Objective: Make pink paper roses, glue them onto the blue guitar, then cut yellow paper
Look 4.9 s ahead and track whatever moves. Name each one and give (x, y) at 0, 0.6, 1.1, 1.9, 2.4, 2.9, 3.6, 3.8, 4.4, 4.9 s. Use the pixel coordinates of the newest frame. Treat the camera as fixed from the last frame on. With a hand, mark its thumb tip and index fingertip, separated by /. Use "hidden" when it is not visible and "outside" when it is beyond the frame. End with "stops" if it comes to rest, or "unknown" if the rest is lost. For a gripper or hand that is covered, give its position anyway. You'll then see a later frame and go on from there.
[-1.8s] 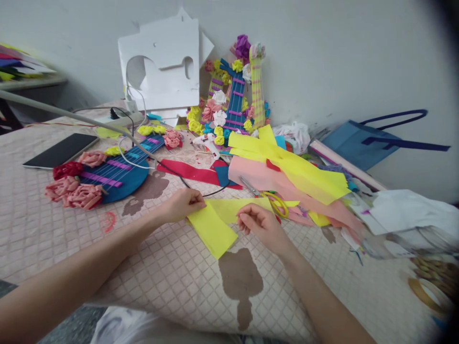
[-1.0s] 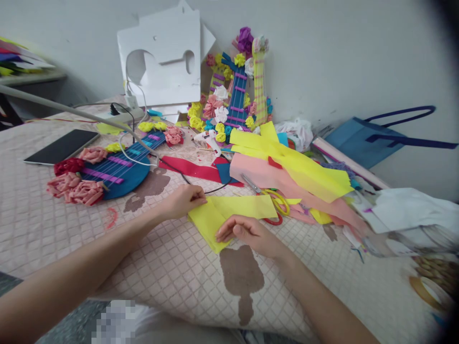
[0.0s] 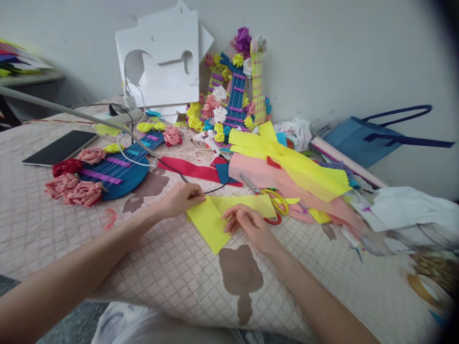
yellow paper strip: (212, 226) (215, 199) (215, 200) (217, 198) (216, 203) (209, 217) (210, 213) (213, 210) (213, 220) (215, 217)
scissors with red and yellow handles: (263, 193) (263, 193) (263, 193) (263, 193) (263, 193) (263, 193) (263, 193) (263, 193) (264, 193) (307, 174)
left hand: (207, 199)/(201, 202) (204, 181)/(197, 184) (206, 181)/(199, 186) (207, 182)/(200, 187) (210, 189)/(203, 194) (231, 204)/(225, 204) (227, 204)/(220, 204) (222, 204)/(220, 205) (224, 215)/(219, 216) (224, 210)/(225, 211)
right hand: (240, 209)/(229, 218) (231, 212)/(234, 216) (243, 200)/(243, 210) (242, 200)/(242, 207) (238, 204)/(240, 210) (229, 216)/(235, 218) (234, 209)/(238, 217) (263, 193)/(262, 198) (270, 196)/(269, 200) (312, 181)/(310, 182)

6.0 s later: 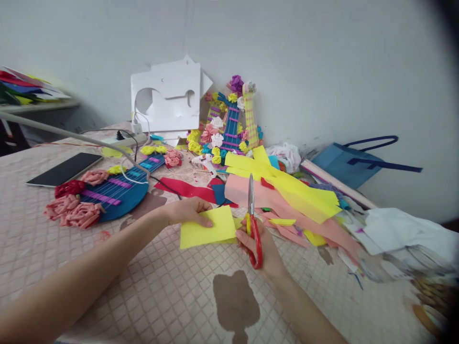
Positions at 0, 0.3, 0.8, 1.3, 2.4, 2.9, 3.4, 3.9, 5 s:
yellow paper strip: (208, 228) (203, 215) (196, 200) (197, 201) (196, 210) (195, 207) (196, 213) (197, 212) (199, 219)
scissors with red and yellow handles: (252, 220) (250, 223) (234, 236) stops
left hand: (215, 229)/(218, 225) (208, 214)/(213, 212) (202, 198)/(205, 196) (202, 199)/(205, 197) (200, 211)/(210, 204) (198, 208)/(205, 203) (202, 215)/(209, 209) (201, 214)/(209, 208) (203, 222)/(207, 216)
right hand: (236, 232)/(244, 225) (253, 224)/(238, 231) (248, 230)/(227, 250) (246, 230)/(226, 255) stops

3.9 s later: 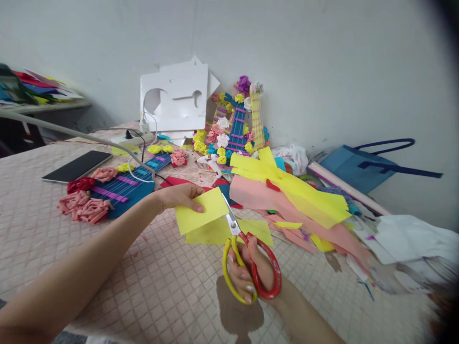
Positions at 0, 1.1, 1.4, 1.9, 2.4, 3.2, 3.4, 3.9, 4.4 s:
yellow paper strip: (202, 211) (204, 218) (204, 221) (204, 221) (191, 188) stops
yellow paper strip: (221, 231) (221, 231) (221, 231) (221, 231) (221, 231) (221, 231) (234, 231) (220, 231) (220, 228)
scissors with red and yellow handles: (239, 236) (238, 236) (238, 236) (238, 236) (257, 222) (274, 210) (273, 210) (264, 212) (267, 217)
left hand: (207, 214)/(213, 208) (208, 222)/(212, 216) (206, 225)/(214, 219) (204, 227)/(213, 221) (201, 188)/(197, 185) (224, 224)/(228, 218) (226, 232)/(227, 224) (212, 237)/(212, 226) (225, 220)/(224, 211)

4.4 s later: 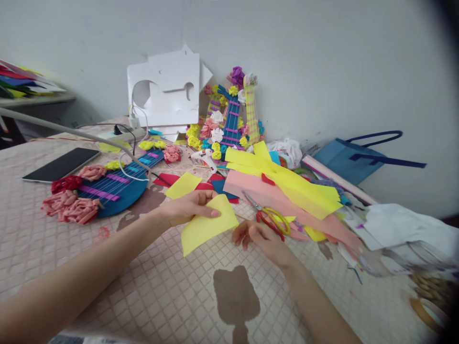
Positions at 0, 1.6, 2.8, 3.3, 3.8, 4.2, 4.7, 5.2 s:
yellow paper strip: (209, 225) (222, 244) (234, 224) stops
left hand: (220, 215)/(219, 206) (226, 205)/(229, 221) (226, 226)/(217, 224) (228, 218)/(217, 216) (227, 213)/(213, 215) stops
right hand: (251, 227)/(236, 240) (242, 232)/(227, 224) (248, 215)/(245, 212) stops

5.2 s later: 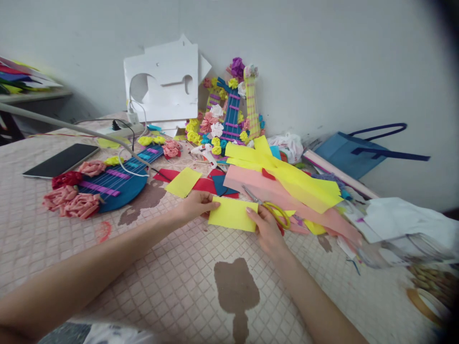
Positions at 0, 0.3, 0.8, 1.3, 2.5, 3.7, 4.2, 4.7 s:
yellow paper strip: (233, 214) (228, 208) (227, 208) (228, 214) (225, 207) (204, 242) (204, 244) (204, 234)
left hand: (224, 206)/(212, 208) (219, 200)/(207, 201) (218, 200)/(207, 200) (219, 204)/(209, 205) (217, 200)/(206, 199) (227, 220)/(223, 218) (229, 223)/(222, 225) (228, 211)/(220, 215)
right hand: (246, 209)/(245, 206) (239, 218)/(240, 218) (246, 211)/(244, 215) (251, 206)/(248, 212) (246, 211)/(243, 216) (222, 235)/(229, 242) (222, 235)/(226, 240) (223, 233)/(230, 238)

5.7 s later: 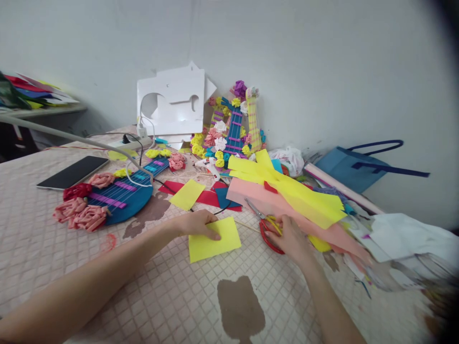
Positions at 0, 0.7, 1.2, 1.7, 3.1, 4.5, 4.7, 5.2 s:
yellow paper strip: (214, 240) (215, 240) (216, 240) (214, 243) (206, 210) (204, 212) stops
scissors with red and yellow handles: (263, 220) (269, 218) (257, 222) (250, 226) (239, 241) stops
left hand: (222, 242)/(219, 238) (223, 239)/(221, 238) (224, 240)/(222, 238) (222, 247)/(221, 241) (211, 207)/(212, 207) (208, 215)/(212, 211) (207, 215)/(211, 211) (205, 213)/(210, 209)
right hand: (270, 231)/(276, 226) (275, 226)/(279, 220) (246, 234)/(252, 233) (235, 243)/(244, 239) (258, 239)/(227, 267) (261, 235)/(233, 268) (262, 235)/(237, 269) (259, 238)/(239, 269)

